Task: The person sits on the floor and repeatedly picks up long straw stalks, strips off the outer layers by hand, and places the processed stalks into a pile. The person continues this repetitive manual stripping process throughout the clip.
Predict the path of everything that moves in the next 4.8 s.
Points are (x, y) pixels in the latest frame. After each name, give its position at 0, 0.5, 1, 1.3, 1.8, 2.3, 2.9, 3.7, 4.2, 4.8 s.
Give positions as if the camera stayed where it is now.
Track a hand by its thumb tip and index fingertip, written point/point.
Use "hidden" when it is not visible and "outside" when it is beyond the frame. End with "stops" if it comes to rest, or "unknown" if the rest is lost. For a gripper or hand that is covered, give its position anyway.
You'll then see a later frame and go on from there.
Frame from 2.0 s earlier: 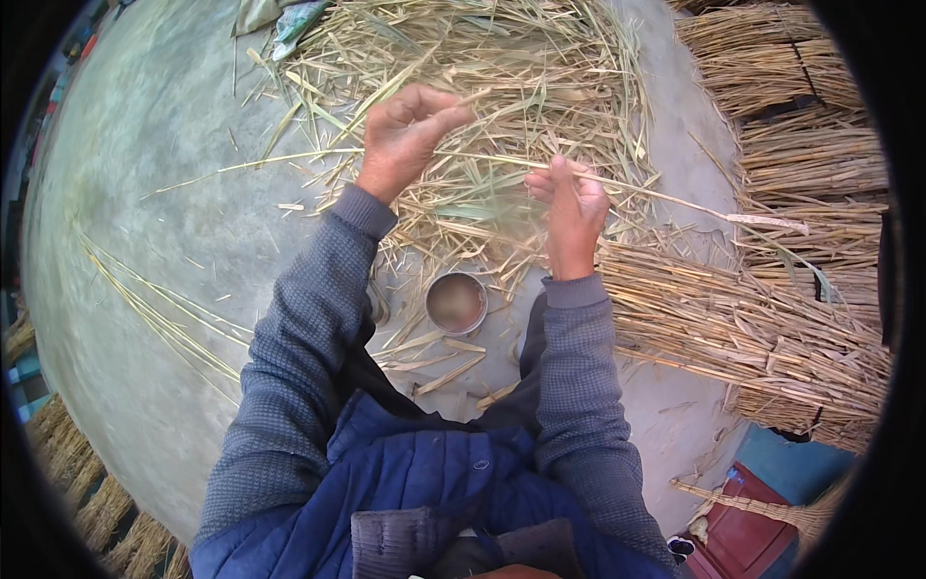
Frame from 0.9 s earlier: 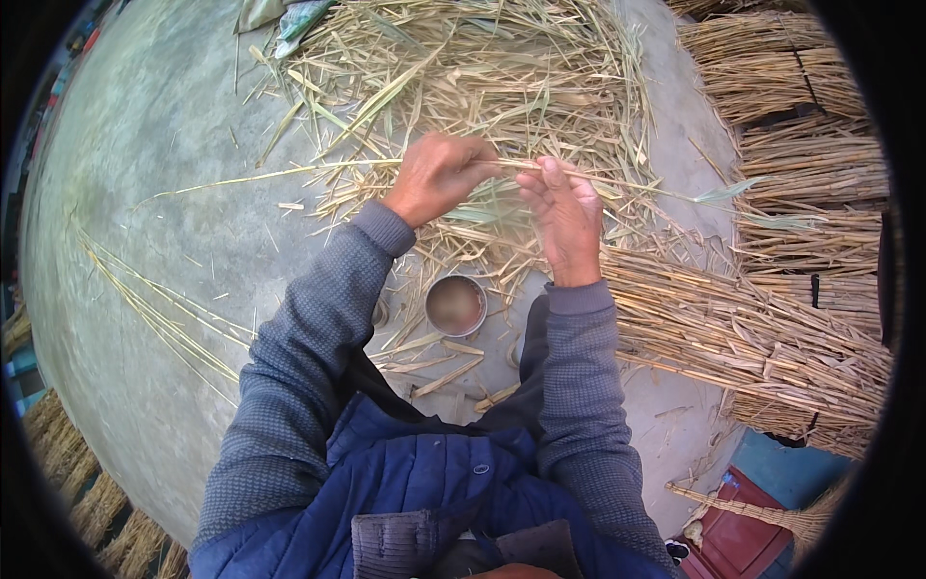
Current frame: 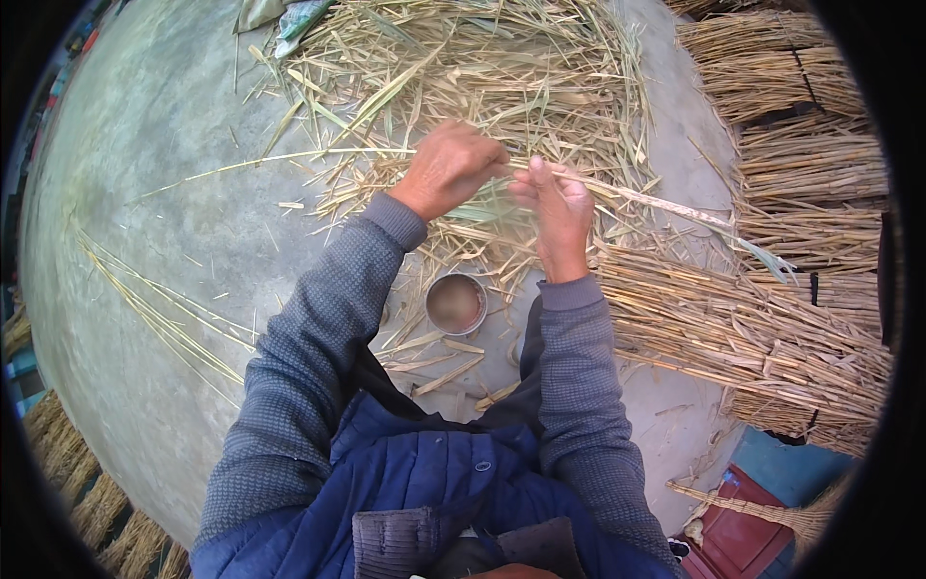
thin straw stalk with green leaves: (509, 161) (494, 162) (485, 172) (513, 170) (489, 170) (499, 175) (498, 169) (493, 180) (476, 171) (372, 190)
left hand: (502, 173)/(498, 161) (487, 174)/(481, 166) (432, 110)/(422, 104) (506, 178)/(498, 161) (448, 179)/(434, 184) (505, 170)/(498, 165) (488, 174)/(477, 167) (510, 175)/(503, 171) (464, 182)/(454, 176) (465, 188)/(446, 183)
right hand: (537, 161)/(531, 162) (559, 166)/(554, 161) (567, 175)/(563, 174) (545, 169)/(539, 166) (566, 174)/(560, 167) (553, 178)/(547, 174) (562, 170)/(559, 167) (548, 186)/(541, 177) (565, 174)/(562, 169) (557, 188)/(559, 179)

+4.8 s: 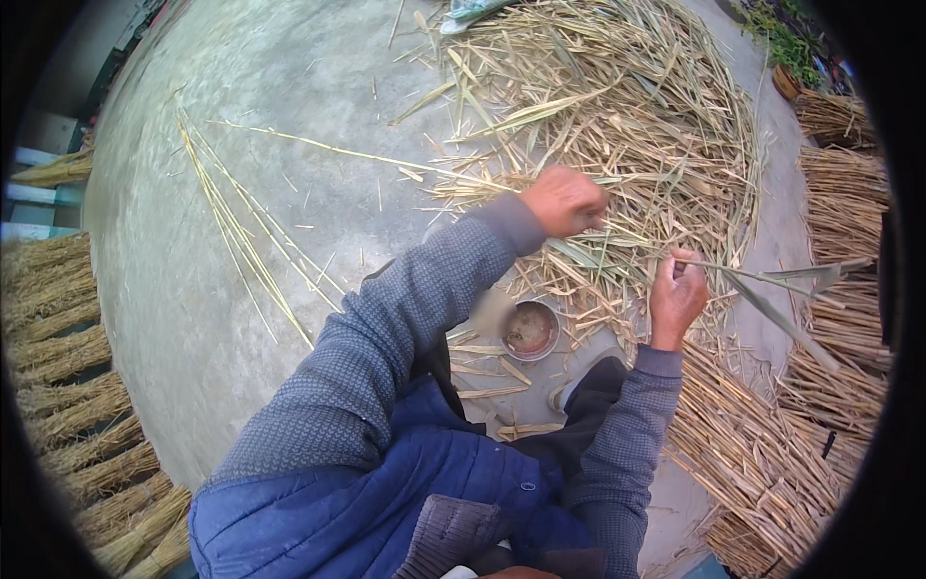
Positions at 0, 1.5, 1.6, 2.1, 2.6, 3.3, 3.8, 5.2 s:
long yellow straw stalk: hidden hidden hidden (781, 455) (784, 377) (770, 326) (757, 313) (752, 306)
left hand: (600, 227)/(585, 216) (585, 240)/(594, 219) (609, 287)/(617, 268) (571, 308)/(578, 289) (585, 279)/(589, 260) (626, 232)/(622, 226) (569, 108)/(561, 105) (644, 201)/(637, 199)
right hand: (670, 260)/(675, 253) (715, 374)/(712, 385) (715, 386)/(715, 396) (723, 381)/(727, 388) (750, 337)/(747, 338) (747, 298)/(740, 289) (743, 292)/(738, 283) (734, 276)/(724, 269)

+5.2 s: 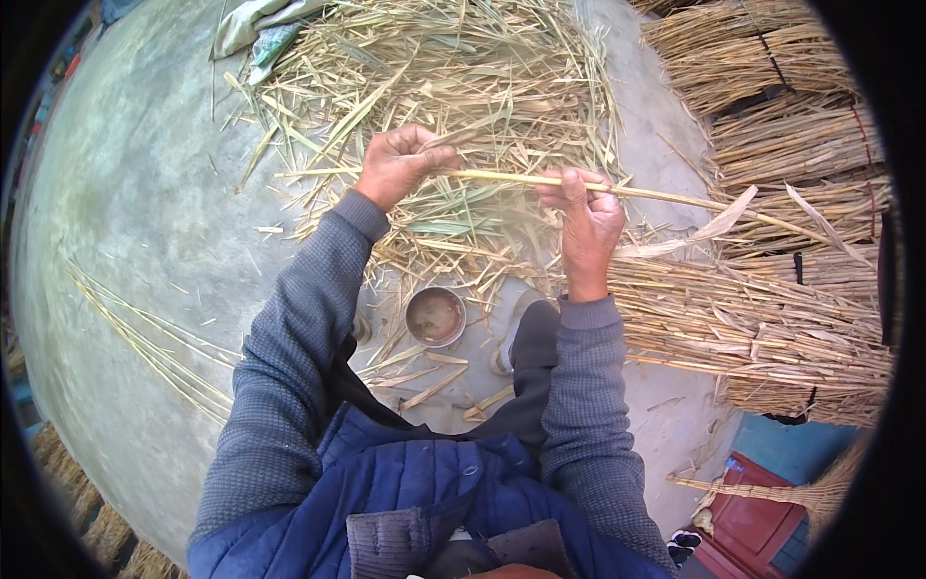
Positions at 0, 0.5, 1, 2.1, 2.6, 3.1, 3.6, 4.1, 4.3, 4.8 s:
long yellow straw stalk: (615, 190) (572, 179) (614, 193) (611, 193) (599, 188) (546, 175) (504, 176) (486, 171) stops
left hand: (450, 151)/(445, 152) (430, 176)/(425, 167) (367, 124)/(363, 125) (403, 154)/(406, 132) (396, 181)/(382, 171) (372, 177)/(362, 171) (456, 188)/(452, 179) (402, 188)/(400, 179) (404, 179)/(401, 174) (374, 150)/(358, 135)
right hand: (574, 172)/(565, 170) (575, 167)/(566, 167) (575, 175)/(569, 172) (559, 173)/(553, 173) (543, 170)/(537, 168) (584, 167)/(577, 164) (534, 167)/(528, 161) (539, 163)/(530, 160) (540, 163)/(531, 160) (535, 171)/(528, 165)

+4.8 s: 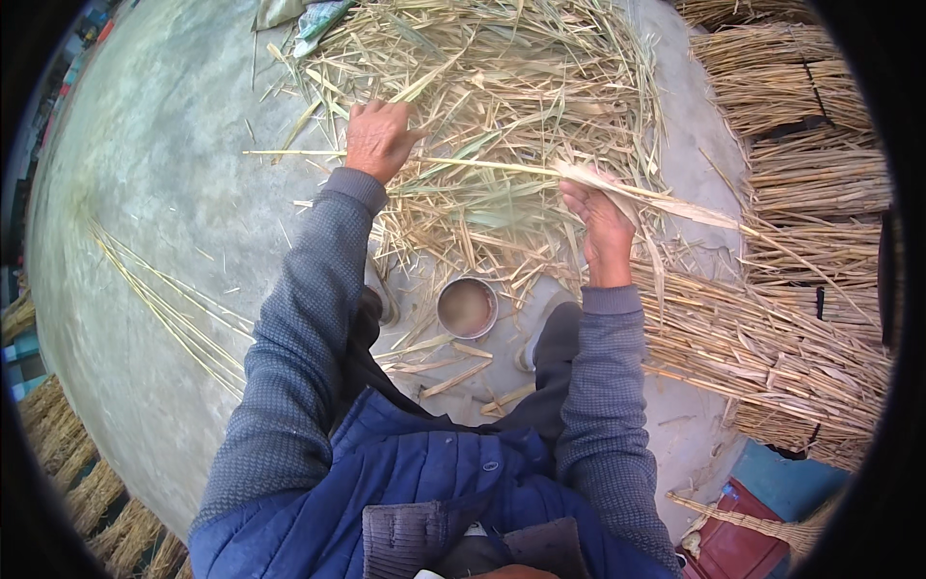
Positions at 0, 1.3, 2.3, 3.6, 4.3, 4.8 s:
long yellow straw stalk: (543, 171) (547, 167) (527, 164) (534, 164) (524, 172) (522, 165)
left hand: (430, 135)/(414, 117) (499, 164)/(494, 158) (447, 160)/(443, 151) (411, 162)/(398, 153) (472, 138)/(461, 133) (462, 168)/(459, 165)
right hand: (590, 175)/(583, 168) (585, 184)/(580, 166) (580, 169)/(566, 174) (599, 163)/(587, 171) (563, 166)/(555, 165) (582, 165)/(576, 162)

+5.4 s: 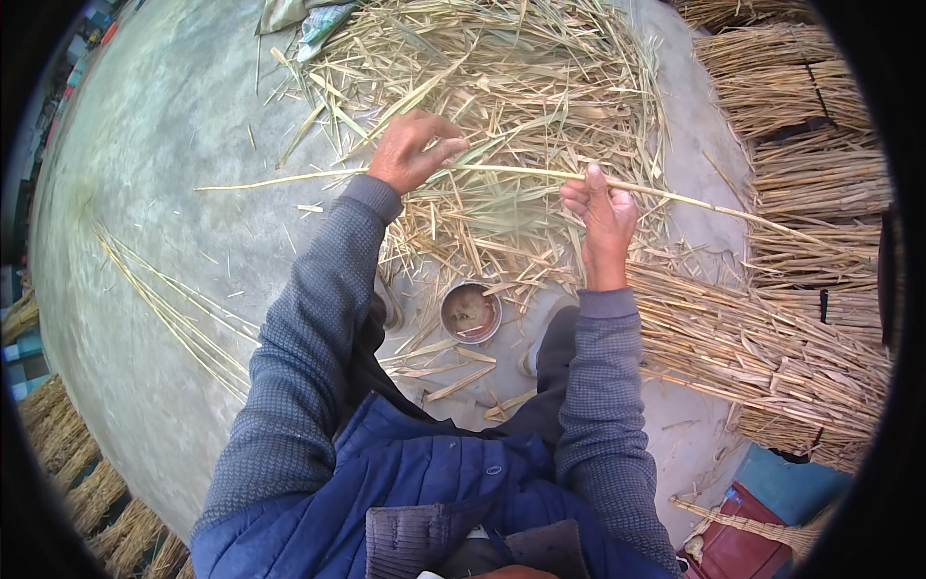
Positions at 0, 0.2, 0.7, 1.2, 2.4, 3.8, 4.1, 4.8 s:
long yellow straw stalk: (532, 171) (530, 172) (529, 172) (525, 179) (518, 168) (500, 170) (516, 176) (498, 172)
left hand: (462, 151)/(453, 136) (491, 180)/(483, 167) (511, 184)/(503, 170) (447, 112)/(440, 118) (445, 174)/(430, 166) (464, 175)/(451, 169) (507, 189)/(499, 172) (429, 131)/(409, 119)
right hand: (594, 167)/(582, 174) (575, 165)/(566, 171) (584, 166)/(576, 168) (588, 171)/(585, 171) (613, 166)/(600, 174) (599, 163)/(588, 172) (571, 165)/(564, 175) (572, 168)/(565, 173)

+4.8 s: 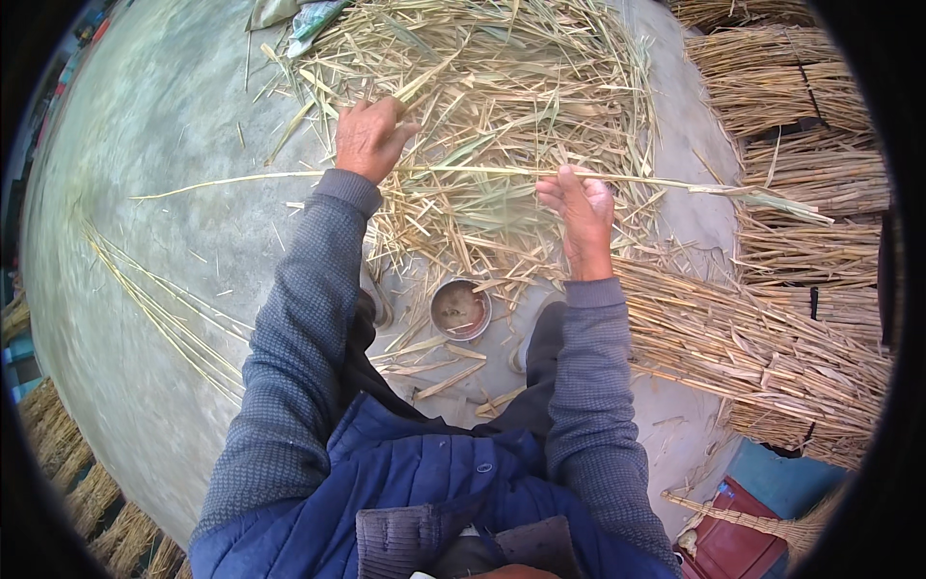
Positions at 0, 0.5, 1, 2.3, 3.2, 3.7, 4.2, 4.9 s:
long yellow straw stalk: (489, 169) (491, 162) (508, 170) (503, 167) (485, 168) (464, 160) (463, 165) (477, 167)
left hand: (420, 127)/(400, 115) (445, 166)/(431, 159) (504, 177)/(501, 172) (499, 174)/(487, 168) (508, 174)/(499, 163) (504, 171)/(495, 162) (501, 159)/(492, 157) (489, 177)/(477, 168)
right hand: (563, 166)/(556, 170) (576, 163)/(568, 169) (539, 170)/(526, 174) (550, 164)/(543, 160) stops

